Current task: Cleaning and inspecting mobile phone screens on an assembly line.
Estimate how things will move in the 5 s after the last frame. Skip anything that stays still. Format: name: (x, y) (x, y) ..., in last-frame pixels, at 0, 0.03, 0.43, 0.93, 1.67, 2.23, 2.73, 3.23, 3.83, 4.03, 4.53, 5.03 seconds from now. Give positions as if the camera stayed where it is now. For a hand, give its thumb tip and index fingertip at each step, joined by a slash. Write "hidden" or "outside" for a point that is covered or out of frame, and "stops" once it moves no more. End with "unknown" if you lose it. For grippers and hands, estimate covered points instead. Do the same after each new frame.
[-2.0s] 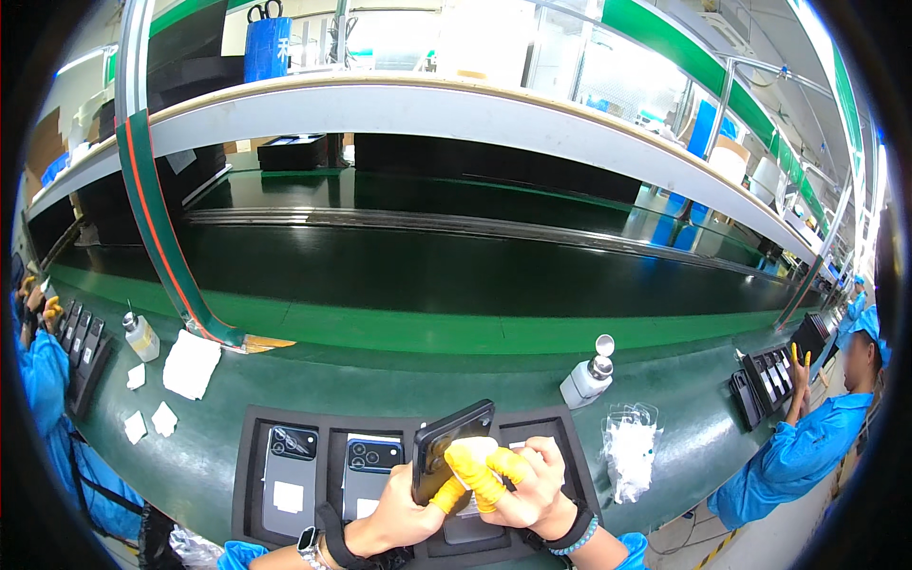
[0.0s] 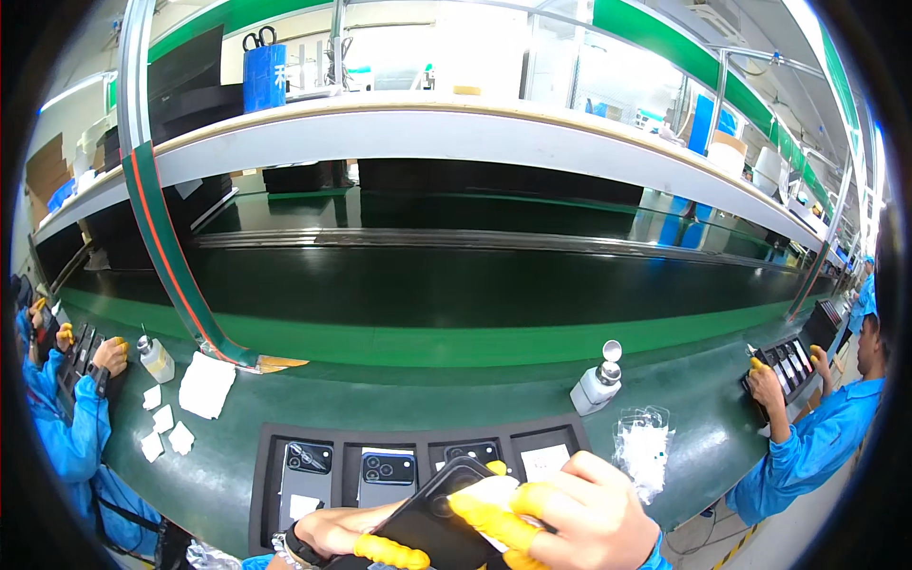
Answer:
dark gray smartphone: (428, 530) (430, 530) (428, 524) (428, 521) (436, 514) (420, 505) (412, 499) (428, 509) (429, 508) (432, 510) (432, 509) (419, 506)
white cleaning wipe: (492, 499) (482, 496) (472, 478) (503, 453) (550, 414) (505, 470) (493, 468) (484, 471) (437, 464) (448, 467) (547, 388) (474, 439)
left hand: (406, 566)/(456, 519) (412, 564)/(458, 518) (409, 545)/(443, 499) (409, 545)/(440, 496) (398, 526)/(443, 487) (398, 519)/(464, 514) (391, 502)/(455, 505) (394, 517)/(471, 501) (414, 516)/(441, 468) (419, 517)/(446, 466) (373, 525)/(475, 501) (381, 520)/(470, 492)
right hand: (522, 548)/(512, 518) (518, 547)/(507, 518) (506, 527)/(508, 507) (516, 494)/(493, 464) (568, 454)/(533, 424) (531, 512)/(488, 486) (527, 513)/(494, 490) (526, 520)/(504, 501) (472, 517)/(465, 497) (478, 515)/(452, 478) (563, 433)/(537, 385) (516, 483)/(466, 455)

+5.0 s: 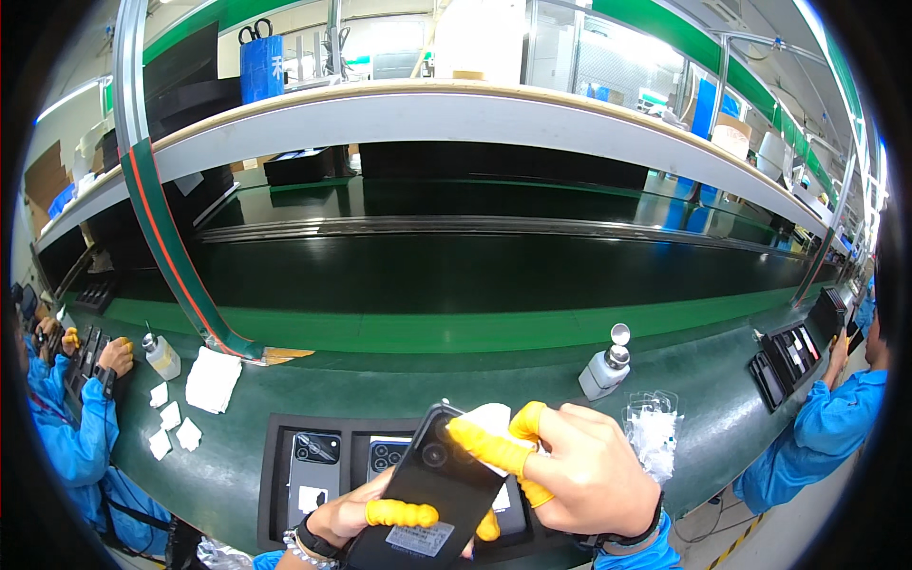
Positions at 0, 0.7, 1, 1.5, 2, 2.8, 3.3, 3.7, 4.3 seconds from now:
dark gray smartphone: (430, 496) (437, 493) (433, 487) (414, 459) (419, 434) (402, 417) (419, 445) (408, 406) (401, 417)
white cleaning wipe: (486, 426) (499, 416) (528, 412) (489, 441) (399, 487) (444, 563) (512, 513) (520, 478) (500, 476)
left hand: (392, 512)/(481, 481) (390, 517)/(482, 485) (411, 510)/(472, 463) (389, 435)/(456, 441) (369, 390)/(436, 401) (394, 396)/(419, 373) (451, 483)/(454, 445) (439, 418)/(440, 393) (372, 387)/(422, 396)
right hand: (529, 471)/(478, 443) (541, 450)/(502, 422) (568, 447)/(516, 422) (533, 476)/(488, 448) (442, 493)/(409, 470) (495, 561)/(478, 549) (556, 525)/(526, 509) (551, 496)/(525, 473) (528, 494)/(497, 471)

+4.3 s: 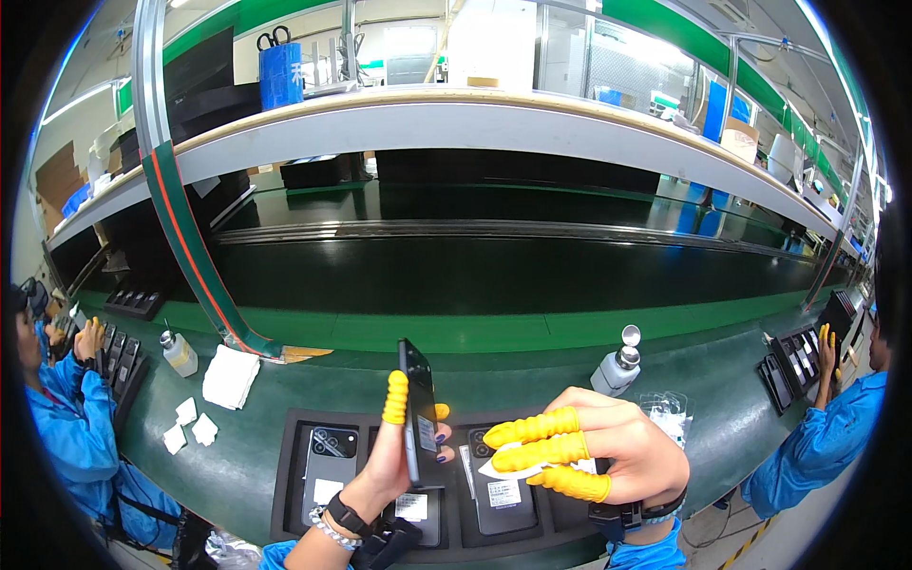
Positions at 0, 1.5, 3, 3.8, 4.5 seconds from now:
dark gray smartphone: (418, 413) (408, 474) stops
dark gray smartphone: (500, 479) (509, 480) (508, 444) (498, 426) (501, 426)
white cleaning wipe: (513, 465) (632, 336) (628, 339) (513, 390) (506, 404)
left hand: (390, 384)/(438, 394) (494, 467)/(453, 443) (502, 436)/(486, 401) (490, 421)/(467, 377) (518, 442)/(476, 378)
right hand: (538, 483)/(510, 459) (630, 345)/(635, 342) (629, 344)/(630, 337) (542, 413)/(518, 392) (535, 432)/(502, 408)

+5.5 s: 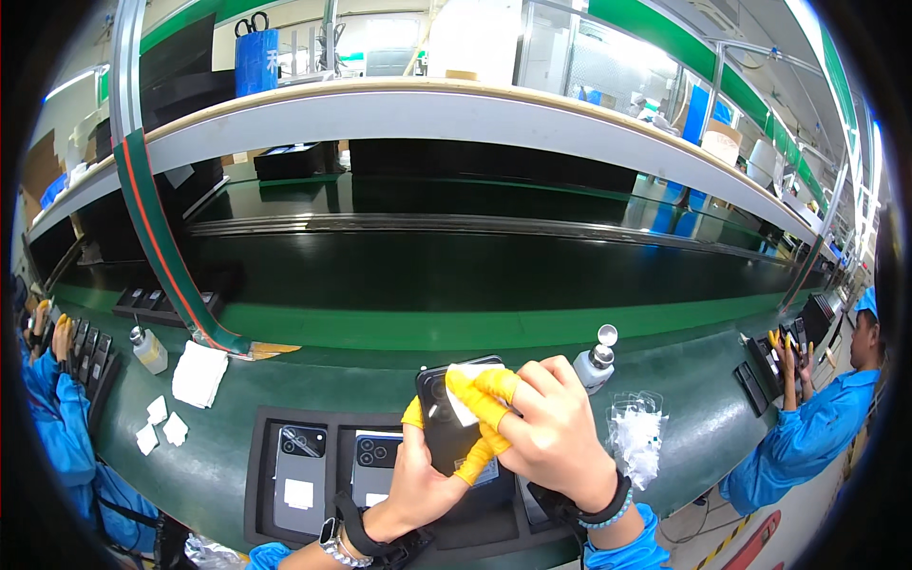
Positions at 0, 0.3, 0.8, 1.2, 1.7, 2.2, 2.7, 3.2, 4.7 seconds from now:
white cleaning wipe: (469, 390) (462, 402) (456, 393) (457, 419) (453, 405) (482, 377) (467, 421) (528, 400) (511, 370)
left hand: (490, 456)/(441, 387) (487, 455)/(440, 390) (488, 459)/(439, 394) (481, 462)/(433, 389) (482, 461)/(438, 393) (488, 459)/(446, 390) (483, 459)/(436, 390) (486, 465)/(436, 396) (471, 443)/(440, 388)
right hand: (492, 428)/(488, 408) (490, 439)/(486, 420) (484, 436)/(480, 418) (493, 463)/(455, 435) (482, 452)/(465, 429) (502, 415)/(490, 380) (490, 460)/(487, 441) (544, 437)/(530, 406) (528, 400)/(521, 378)

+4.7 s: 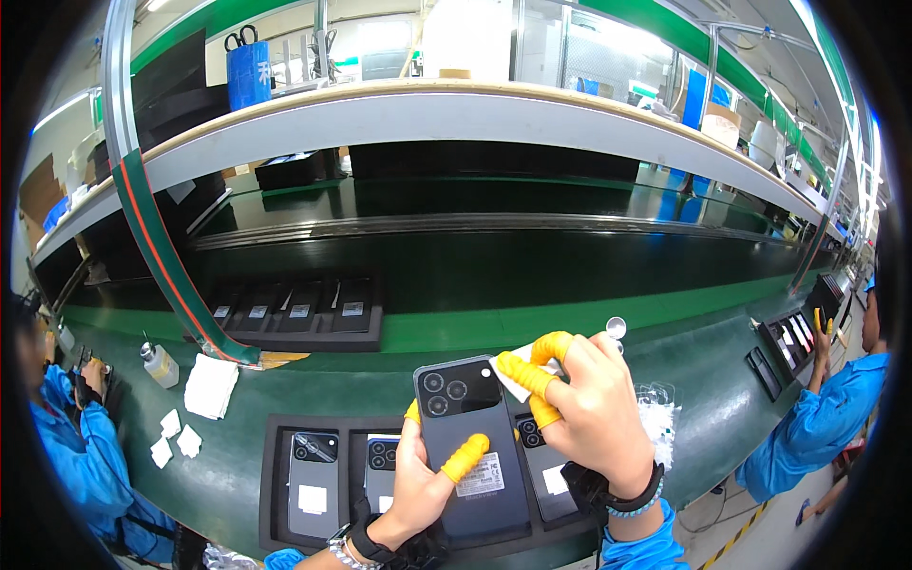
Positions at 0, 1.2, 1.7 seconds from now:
dark gray smartphone: (469, 445) (434, 422) (467, 442)
white cleaning wipe: (517, 369) (526, 539) (554, 510)
left hand: (481, 443)/(448, 390) (420, 393)/(443, 395) (488, 475)/(465, 392)
right hand: (536, 398)/(528, 377) (558, 534)/(514, 537) (590, 505)/(552, 506)

